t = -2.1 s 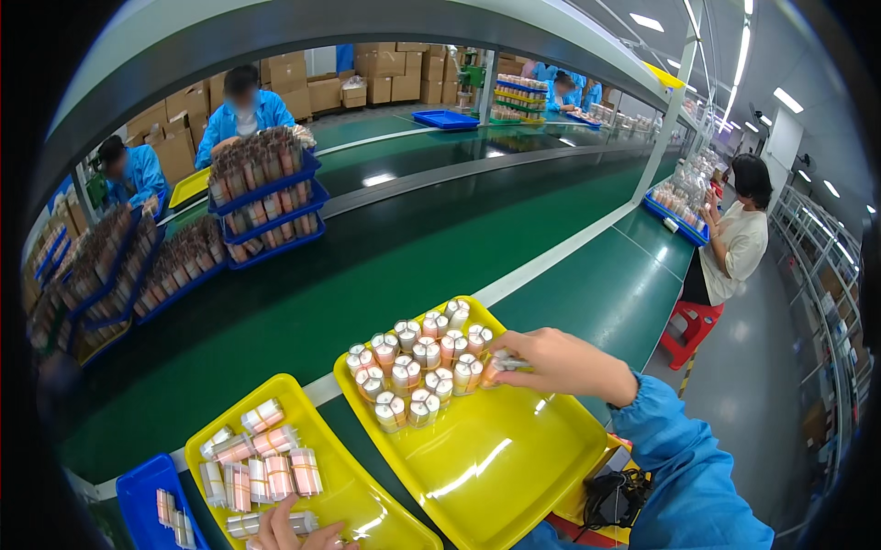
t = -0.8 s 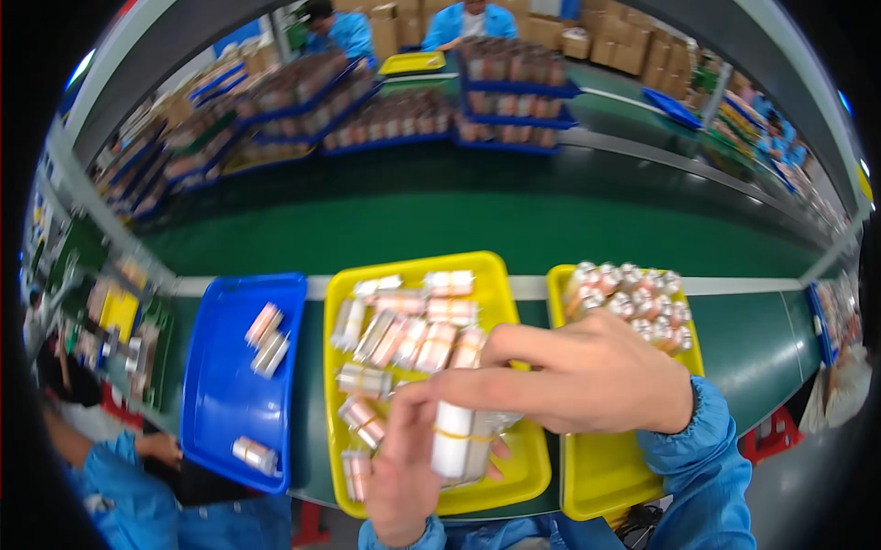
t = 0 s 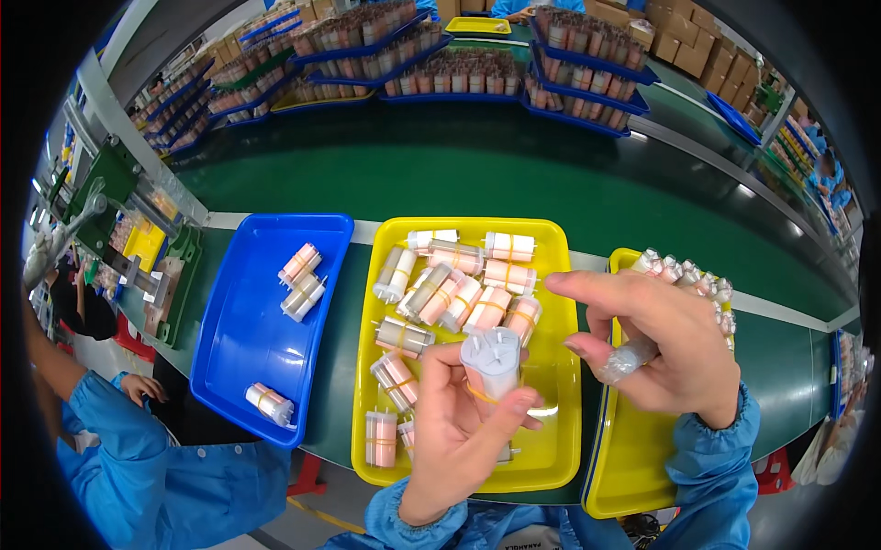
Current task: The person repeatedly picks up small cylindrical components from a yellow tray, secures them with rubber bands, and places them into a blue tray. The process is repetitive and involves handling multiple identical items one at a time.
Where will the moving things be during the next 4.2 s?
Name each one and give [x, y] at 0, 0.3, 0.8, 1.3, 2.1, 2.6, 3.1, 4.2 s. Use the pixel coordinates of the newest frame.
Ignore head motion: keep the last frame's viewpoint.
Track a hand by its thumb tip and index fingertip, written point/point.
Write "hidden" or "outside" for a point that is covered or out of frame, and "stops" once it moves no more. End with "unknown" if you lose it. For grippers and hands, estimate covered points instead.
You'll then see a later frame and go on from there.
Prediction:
small clear needle-tipped tool: [626, 360] [630, 361] [643, 354] [639, 371] [548, 426] [603, 325] [754, 330] [679, 369]
rubber-banded tube bundle: [491, 366] [480, 372] [465, 386] [454, 396] [486, 452] [559, 328] [762, 349] [643, 374]
rubber-banded tube bundle: hidden hidden hidden hidden [470, 361] [470, 361] [510, 366] [411, 351]
left hand: [527, 391]/[494, 346] [488, 392]/[493, 340] [429, 381]/[499, 338] [398, 376]/[489, 339] [357, 404]/[430, 364] [512, 415]/[511, 368] [473, 408]/[496, 349] [442, 365]/[433, 317]
right hand: [600, 362]/[560, 281] [594, 355]/[563, 279] [588, 342]/[576, 275] [588, 355]/[573, 290] [506, 462]/[471, 406] [556, 366]/[538, 281] [738, 373]/[750, 335] [652, 391]/[660, 338]

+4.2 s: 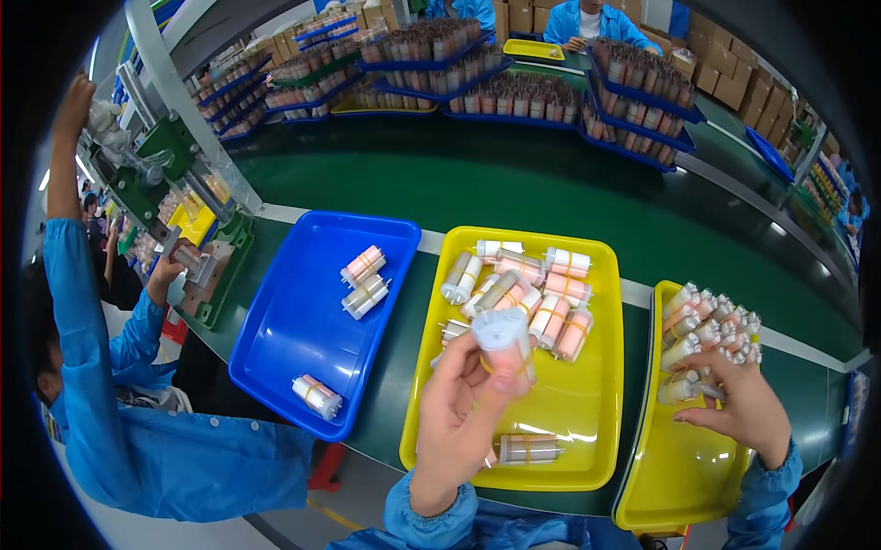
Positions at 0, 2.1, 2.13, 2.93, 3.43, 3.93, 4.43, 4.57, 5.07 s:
small clear needle-tipped tool: [710, 390] [638, 410] [633, 412] [613, 412] [667, 403] [579, 450] [584, 447] [585, 446] [576, 424]
rubber-banded tube bundle: [504, 349] [601, 410] [604, 411] [601, 415] [550, 415] [484, 427] [499, 417] [514, 410] [521, 386]
left hand: [512, 369]/[502, 326] [603, 428]/[592, 379] [606, 429]/[596, 383] [607, 430]/[601, 380] [590, 412]/[583, 347] [536, 406]/[522, 326] [532, 409]/[522, 331] [536, 417]/[524, 333] [523, 413]/[509, 327]
right hand: [685, 410]/[696, 362] [803, 321]/[748, 424] [798, 327]/[744, 428] [789, 347]/[732, 434] [809, 355]/[737, 412] [521, 470]/[517, 383] [515, 466]/[523, 381] [520, 466]/[527, 379] [517, 443]/[527, 356]

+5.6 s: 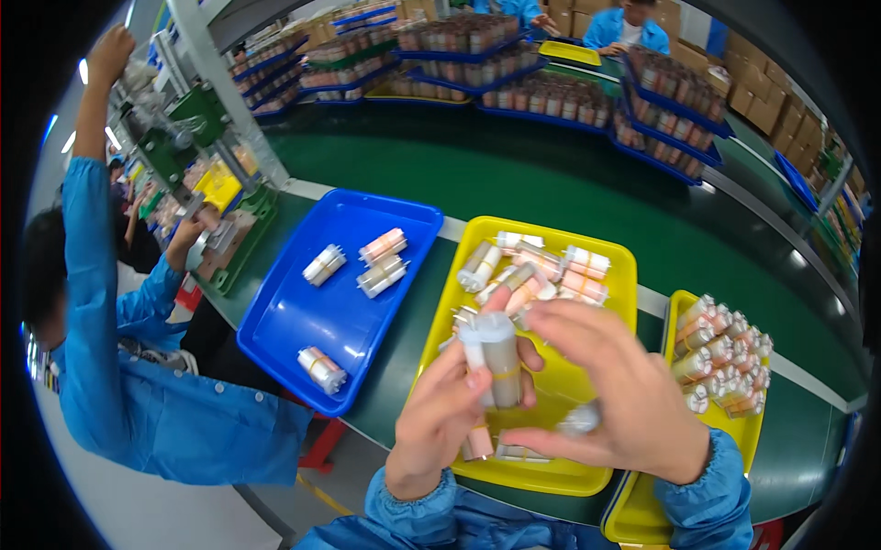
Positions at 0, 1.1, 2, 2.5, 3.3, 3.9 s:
small clear needle-tipped tool: [580, 419] [597, 362] [731, 436] [726, 429] [688, 348] [627, 445]
rubber-banded tube bundle: [491, 359] [531, 352] [719, 420] hidden hidden hidden
rubber-banded tube bundle: hidden hidden [489, 359] [588, 386] [618, 356] [535, 351]
left hand: [481, 370]/[504, 303] [504, 375]/[502, 295] [488, 382]/[495, 343] [591, 432]/[587, 380] [586, 412]/[571, 362] [548, 375]/[567, 325]
right hand: [525, 427]/[543, 325] [534, 386]/[528, 325] [716, 440]/[732, 417] [704, 436]/[708, 406] [648, 358]/[616, 338] [584, 434]/[578, 363]

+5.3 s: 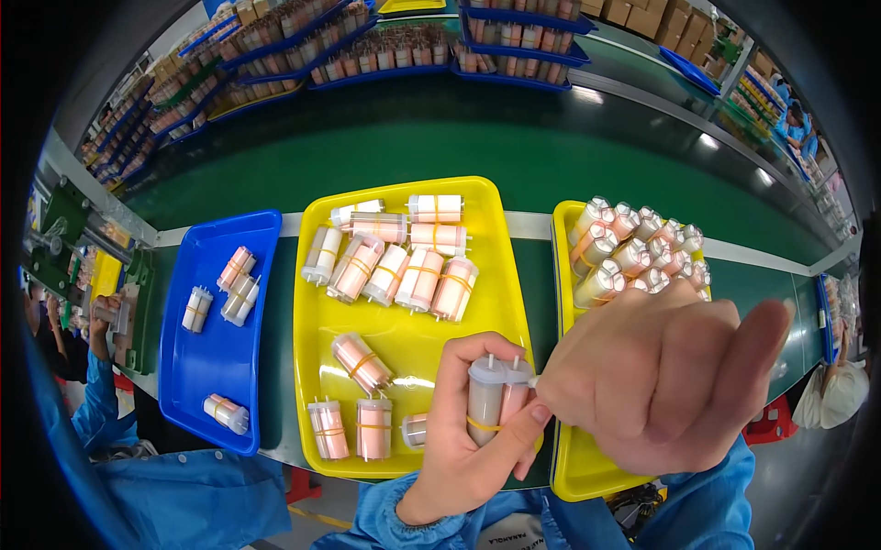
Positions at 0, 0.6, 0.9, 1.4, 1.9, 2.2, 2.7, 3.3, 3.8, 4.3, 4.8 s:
small clear needle-tipped tool: [535, 382] [521, 380] [500, 364] [476, 416] [483, 413] [480, 416] [595, 358] [611, 351] [463, 395] [504, 350] [553, 359]
rubber-banded tube bundle: [497, 399] [493, 406] [476, 387] [387, 397] [392, 389] [386, 384] [393, 370] [355, 363] [355, 383] [414, 348] [456, 308]
rubber-banded tube bundle: [361, 362] [361, 362] [361, 362] [361, 362] [361, 362] [361, 362] [361, 362] [361, 362] [361, 362] [379, 362] [326, 373]
left hand: [549, 412]/[516, 356] [546, 408]/[497, 347] [527, 389]/[473, 328] [389, 375]/[379, 300] [386, 367]/[373, 297] [428, 378]/[367, 303] [382, 369]/[404, 293] [293, 353]/[360, 308] [307, 369]/[375, 330] [397, 366]/[362, 320] [372, 397]/[291, 322]
right hand: [781, 293]/[693, 426] [732, 233]/[663, 383] [676, 173]/[639, 323] [437, 456]/[398, 330] [432, 441]/[405, 347] [439, 433]/[397, 338] [501, 353]/[459, 207] [518, 311]/[473, 223] [409, 436]/[388, 367] [439, 364]/[382, 283] [489, 367]/[457, 253]

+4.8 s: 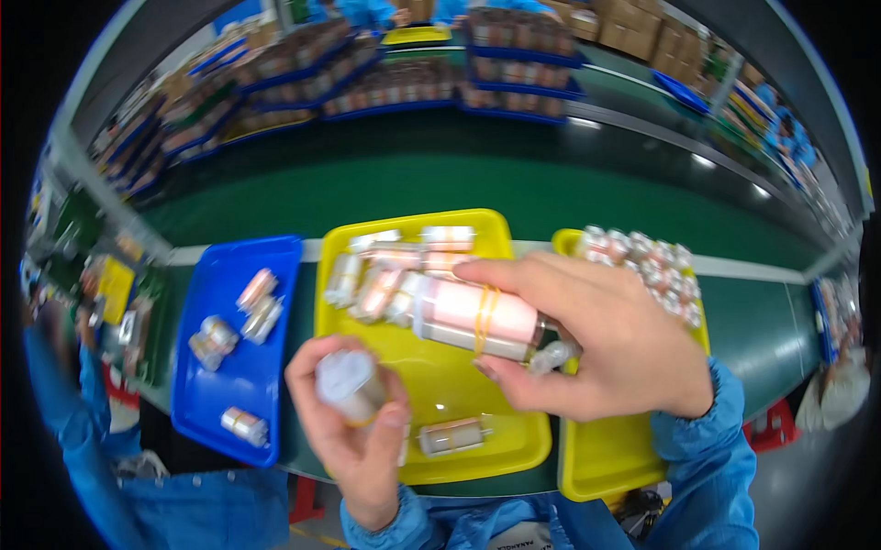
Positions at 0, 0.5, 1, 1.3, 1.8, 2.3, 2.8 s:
small clear needle-tipped tool: [552, 357] [695, 348] [718, 347] [760, 346] [676, 279] [515, 371] [507, 379]
rubber-banded tube bundle: [476, 318] [694, 334] [646, 356] [646, 356] hidden hidden hidden
rubber-banded tube bundle: [352, 386] [402, 382] [414, 383] [411, 381] [386, 379] [432, 392] [477, 409]
left hand: [398, 404]/[324, 340] [421, 387]/[393, 330] [390, 390]/[414, 321] [368, 379]/[415, 315] [321, 374]/[386, 324] [374, 384]/[435, 338] [443, 390]/[495, 345]
right hand: [501, 369]/[473, 277] [681, 364]/[688, 329] [682, 364]/[688, 322] [683, 322]/[673, 299] [568, 237]/[600, 325] [728, 246]/[659, 356] [745, 306]/[652, 406]

